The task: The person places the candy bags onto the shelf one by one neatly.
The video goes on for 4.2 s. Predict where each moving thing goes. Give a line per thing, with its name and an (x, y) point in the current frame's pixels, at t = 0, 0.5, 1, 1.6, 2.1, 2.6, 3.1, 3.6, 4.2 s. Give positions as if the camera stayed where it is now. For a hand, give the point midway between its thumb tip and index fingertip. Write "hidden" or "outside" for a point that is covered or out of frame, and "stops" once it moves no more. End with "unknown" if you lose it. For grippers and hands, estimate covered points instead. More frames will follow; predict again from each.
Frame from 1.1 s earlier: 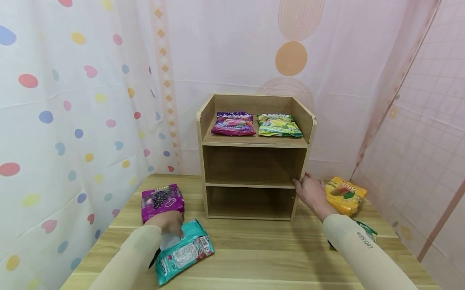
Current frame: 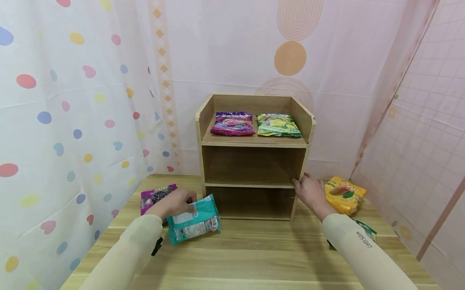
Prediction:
teal Fox's candy bag: (193, 220) (197, 218) (200, 221) (192, 239) (199, 246) (203, 251) stops
left hand: (186, 208) (187, 211) (184, 223) (183, 221) (190, 231) (202, 238) (204, 236) (192, 233) (180, 237)

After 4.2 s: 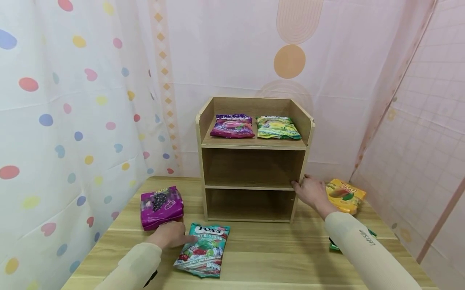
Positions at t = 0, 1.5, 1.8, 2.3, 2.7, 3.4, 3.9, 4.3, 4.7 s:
teal Fox's candy bag: (203, 251) (209, 247) (211, 247) (213, 245) (216, 242) (224, 228) (228, 217) (230, 209) (232, 201)
left hand: (180, 239) (193, 236) (194, 233) (196, 231) (199, 227) (205, 217) (207, 207) (208, 202) (209, 195)

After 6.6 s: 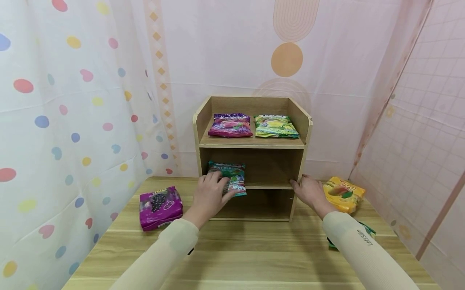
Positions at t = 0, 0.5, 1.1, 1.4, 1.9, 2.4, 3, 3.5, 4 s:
teal Fox's candy bag: (227, 178) (226, 177) (225, 176) (225, 175) (225, 170) stops
left hand: (222, 185) (219, 187) (221, 191) (223, 192) (223, 193) (223, 193) (222, 192) (208, 178) (193, 170)

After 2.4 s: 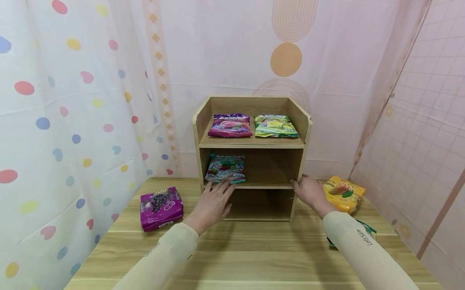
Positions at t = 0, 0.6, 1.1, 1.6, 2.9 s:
left hand: (224, 193) (223, 192) (208, 179) (193, 170) (193, 174)

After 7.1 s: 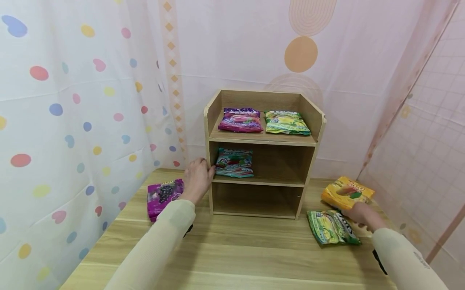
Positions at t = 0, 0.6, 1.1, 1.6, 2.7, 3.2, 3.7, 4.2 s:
green Fox's candy bag: (332, 227) (329, 230) (329, 229) (328, 226) (338, 193) (325, 191) (303, 189) (287, 182)
right hand: (333, 213) (325, 218) (327, 225) (326, 218) (343, 197) (329, 194) (308, 189) (291, 181)

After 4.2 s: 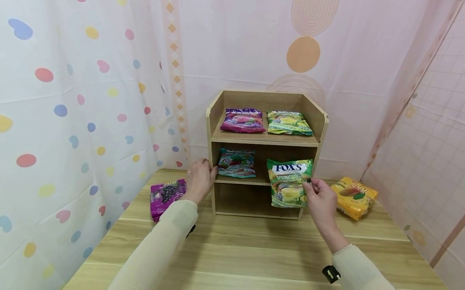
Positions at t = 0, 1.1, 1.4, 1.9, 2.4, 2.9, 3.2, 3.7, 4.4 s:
green Fox's candy bag: (289, 183) (278, 173) (276, 173) (279, 172) (279, 166) stops
yellow mango candy pack: (353, 198) (353, 198) (353, 198) (353, 198) (353, 198) (353, 198) (353, 198) (350, 196) (344, 202)
right hand: (294, 182) (286, 162) (273, 167) (264, 185) (262, 186) (264, 189) (277, 195) (325, 196) (330, 216)

